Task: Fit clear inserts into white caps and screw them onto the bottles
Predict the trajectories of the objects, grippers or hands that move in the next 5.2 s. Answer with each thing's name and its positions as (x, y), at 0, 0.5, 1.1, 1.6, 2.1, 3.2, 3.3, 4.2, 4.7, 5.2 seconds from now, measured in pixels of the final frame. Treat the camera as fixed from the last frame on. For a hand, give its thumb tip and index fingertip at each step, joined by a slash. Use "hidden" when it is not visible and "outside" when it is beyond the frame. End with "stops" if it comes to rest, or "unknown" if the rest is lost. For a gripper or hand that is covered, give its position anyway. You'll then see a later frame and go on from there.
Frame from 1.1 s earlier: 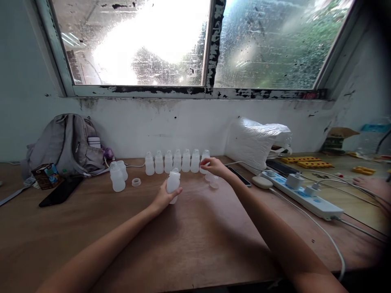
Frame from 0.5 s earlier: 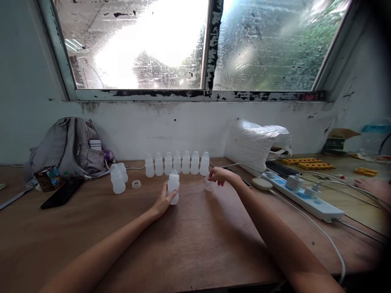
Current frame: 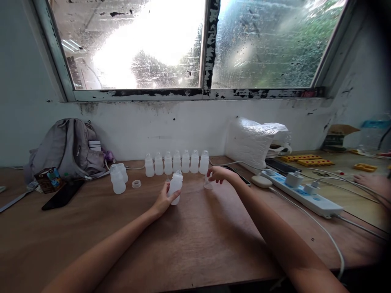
frosted baby bottle with white collar: (175, 187) (178, 189) (179, 189) (178, 188) (175, 191) (176, 221) (176, 219) (180, 210) (182, 214) (149, 169)
clear dome bottle cover: (208, 182) (191, 168) (187, 175) (186, 175) (193, 189) (192, 220) (192, 219) (195, 205) (197, 208) (144, 158)
left hand: (179, 191)/(176, 185) (180, 192)/(181, 185) (180, 193)/(181, 185) (179, 192)/(179, 184) (172, 191)/(171, 187) (163, 209)/(169, 216) (163, 210)/(169, 216) (176, 214)/(176, 197) (180, 221)/(181, 206) (154, 173)/(149, 172)
right hand: (209, 182)/(208, 178) (198, 164)/(192, 163) (191, 171)/(186, 170) (191, 170)/(188, 171) (194, 165)/(192, 181) (187, 196)/(198, 212) (186, 196)/(198, 211) (189, 184)/(197, 196) (191, 181)/(195, 193) (193, 183)/(195, 192)

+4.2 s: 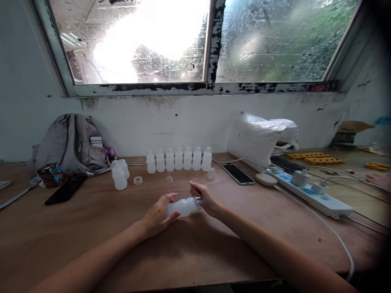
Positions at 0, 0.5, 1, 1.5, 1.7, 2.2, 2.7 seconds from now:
frosted baby bottle with white collar: (182, 208) (183, 212) (150, 165) (143, 165) stops
clear dome bottle cover: (197, 203) (199, 206) (145, 155) (141, 155) stops
left hand: (178, 212)/(178, 194) (181, 219)/(183, 204) (155, 170)/(150, 168) unknown
right hand: (192, 182)/(200, 194) (193, 179)/(197, 190) (195, 180)/(197, 189) (194, 182)/(195, 192) (194, 183)/(195, 192) (191, 183)/(192, 194) (170, 179)/(172, 176)

